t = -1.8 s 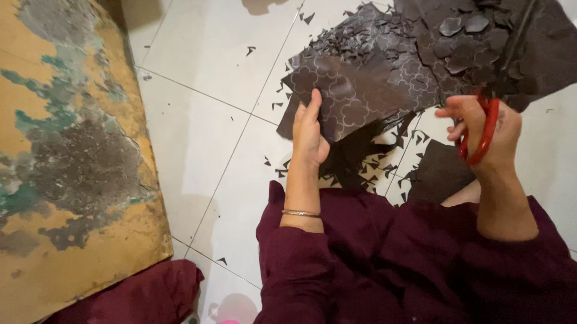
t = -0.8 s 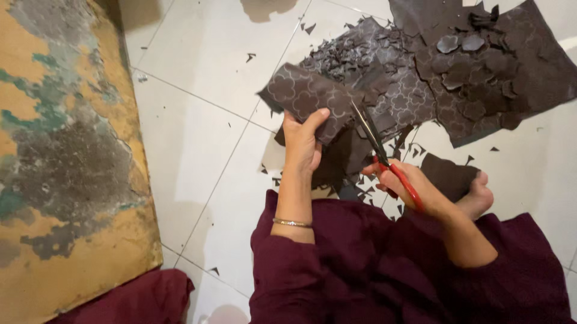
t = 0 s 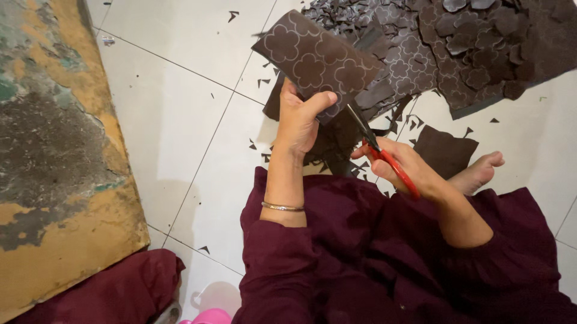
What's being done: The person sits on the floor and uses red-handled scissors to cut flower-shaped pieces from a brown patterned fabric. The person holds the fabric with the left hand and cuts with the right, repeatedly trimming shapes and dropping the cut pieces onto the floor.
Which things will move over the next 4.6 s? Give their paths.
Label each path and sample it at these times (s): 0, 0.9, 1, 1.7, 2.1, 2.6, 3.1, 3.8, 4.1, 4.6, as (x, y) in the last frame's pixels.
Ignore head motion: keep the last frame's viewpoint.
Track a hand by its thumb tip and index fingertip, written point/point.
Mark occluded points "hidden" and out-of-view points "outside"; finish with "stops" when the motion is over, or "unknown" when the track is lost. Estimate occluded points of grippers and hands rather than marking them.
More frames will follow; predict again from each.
red-handled scissors: (373, 144) (378, 146) (377, 145) (379, 145) (383, 143) (385, 141) stops
brown flower-patterned fabric sheet: (319, 61) (334, 70) (336, 69) (336, 72) (335, 70) (342, 71) (348, 74) (351, 75) (354, 76) (361, 79)
left hand: (333, 97)/(320, 64) (347, 110)/(339, 78) (347, 111)/(340, 78) (349, 110)/(338, 77) (351, 109)/(342, 79) (357, 111)/(348, 80) (364, 112)/(354, 79) (365, 116)/(358, 81) (365, 118)/(357, 80) (368, 123)/(363, 87)
right hand: (372, 166)/(360, 156) (382, 162)/(356, 161) (387, 163)/(355, 163) (394, 162)/(364, 172) (408, 160)/(379, 176) (408, 159)/(378, 171) (401, 156)/(373, 166) (393, 155)/(370, 159) (385, 157)/(373, 159) (400, 157)/(370, 162)

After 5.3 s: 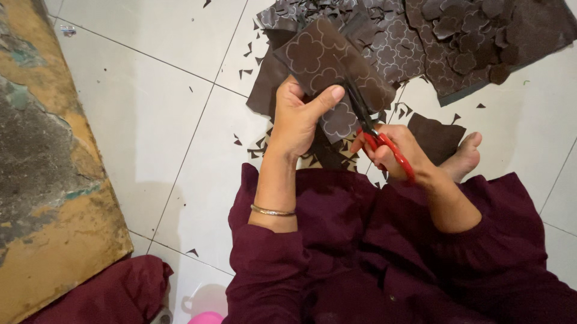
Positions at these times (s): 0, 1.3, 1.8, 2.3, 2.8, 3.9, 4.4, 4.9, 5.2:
red-handled scissors: (369, 127) (372, 131) (373, 131) (375, 130) (377, 128) (375, 126) (375, 122) (377, 119) (395, 96)
brown flower-patterned fabric sheet: (334, 72) (347, 80) (351, 82) (356, 87) (363, 91) (368, 93) (372, 89) (400, 91) (381, 114)
narrow brown flower-patterned fabric strip: hidden hidden hidden hidden hidden hidden hidden (348, 110) (335, 88)
left hand: (339, 90)/(335, 77) (350, 104)/(347, 85) (353, 108)/(350, 95) (359, 109)/(355, 89) (363, 117)/(361, 94) (364, 124)/(363, 99) (360, 124)/(358, 97) (358, 138)/(367, 81) (330, 79)/(334, 54)
right hand: (382, 150)/(359, 152) (403, 153)/(360, 161) (401, 153)/(361, 162) (401, 146)/(372, 159) (399, 142)/(373, 154) (400, 139)/(369, 152) (416, 133)/(370, 153) (410, 130)/(369, 161) (380, 122)/(374, 132)

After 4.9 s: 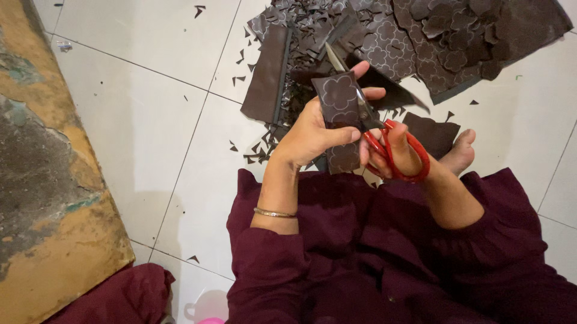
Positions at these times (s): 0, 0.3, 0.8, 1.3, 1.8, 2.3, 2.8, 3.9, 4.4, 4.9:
red-handled scissors: (371, 120) (388, 96) (427, 71) (434, 74) (453, 65) (364, 112) (358, 120) (363, 117) stops
brown flower-patterned fabric sheet: (389, 93) (371, 116) (344, 152) stops
narrow brown flower-patterned fabric strip: (341, 112) (328, 91) (349, 90) (344, 91) (361, 82) (305, 38) (350, 53) stops
left hand: (352, 139)/(359, 83) (322, 83)/(325, 58) (330, 88)/(339, 68) (342, 94)/(343, 67) (341, 90)/(341, 74) (286, 77)/(276, 59) (333, 84)/(314, 58) (338, 86)/(324, 70) stops
right hand: (405, 129)/(366, 161) (374, 123)/(370, 132) (393, 99)/(391, 101) (394, 98)/(394, 97) (414, 81)/(415, 81) (361, 133)/(354, 129) (359, 136)/(345, 132) (377, 139)/(345, 137) (383, 137)/(349, 136) (386, 134)/(355, 133)

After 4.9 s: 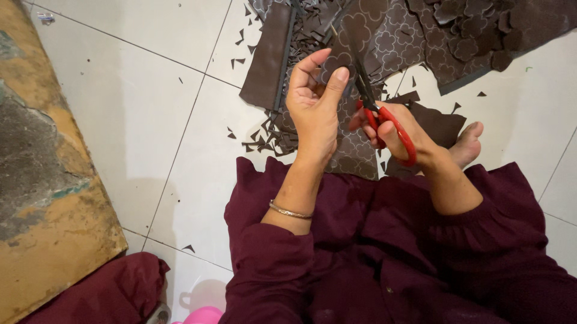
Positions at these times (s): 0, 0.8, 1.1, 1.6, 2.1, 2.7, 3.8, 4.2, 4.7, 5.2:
narrow brown flower-patterned fabric strip: (355, 34) (357, 32) (359, 33) (363, 33) (371, 30) (371, 30) hidden hidden hidden hidden
left hand: (344, 71)/(330, 53) (343, 70)/(329, 50) (342, 72)/(329, 51) (338, 73)/(328, 51) (334, 71)/(324, 48) (331, 77)/(333, 58) (341, 79)/(327, 43) (337, 77)/(321, 41) stops
right hand: (391, 124)/(358, 123) (394, 122)/(368, 131) (398, 122)/(372, 131) (403, 121)/(380, 134) (402, 123)/(384, 135) (407, 124)/(376, 144) (376, 132)/(349, 121) (388, 125)/(346, 124) (391, 126)/(347, 127) (396, 126)/(353, 133)

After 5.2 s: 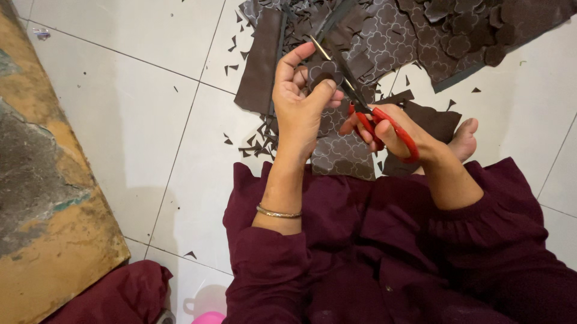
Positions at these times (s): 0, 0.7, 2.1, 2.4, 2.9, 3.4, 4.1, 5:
red-handled scissors: (362, 105) (382, 82) (378, 87) (367, 99) (366, 100) (364, 101) (375, 106) (438, 46)
small brown fabric flower cutout: (324, 74) (321, 72) (314, 77) (324, 69) (330, 71) (331, 72) (327, 76) (312, 81)
left hand: (329, 80)/(312, 45) (331, 79)/(324, 68) (323, 75)/(316, 75) (329, 77)/(327, 71) (337, 77)/(337, 78) (339, 77)/(339, 79) (335, 81)/(333, 82) (315, 69)/(320, 60)
right hand: (390, 126)/(350, 134) (398, 103)/(360, 104) (390, 108)/(358, 109) (368, 127)/(350, 115) (380, 132)/(347, 119) (385, 132)/(347, 125) (402, 129)/(370, 138) (485, 46)/(395, 78)

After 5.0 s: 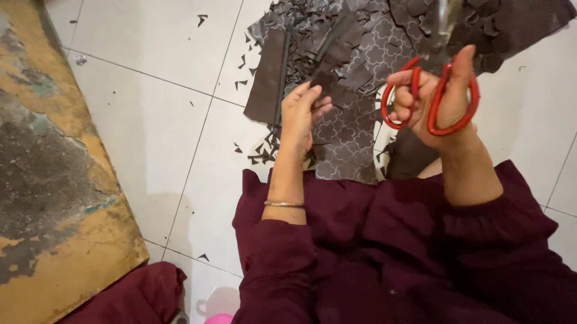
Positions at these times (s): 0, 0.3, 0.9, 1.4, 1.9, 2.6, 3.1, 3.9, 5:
red-handled scissors: (436, 56) (480, 45) (361, 108) (360, 119) (361, 119) (360, 119) (360, 118) (359, 120) (418, 79)
small brown fabric flower cutout: (317, 93) (312, 86) (333, 100) (326, 93) (328, 92) (328, 92) (326, 94) (330, 96) hidden
left hand: (319, 81)/(324, 73) (313, 80)/(310, 70) (335, 100)/(334, 96) (336, 94)/(331, 88) (336, 97)/(330, 87) (336, 94)/(328, 85) (334, 95)/(328, 87) (335, 95)/(328, 90) (347, 111)/(344, 102)
right hand: (482, 54)/(396, 87) (518, 42)/(429, 65) (356, 129)/(349, 118) (354, 156)/(367, 136) (360, 151)/(352, 130) (363, 143)/(356, 138) (365, 142)/(362, 145) (364, 142)/(358, 146) (405, 80)/(401, 81)

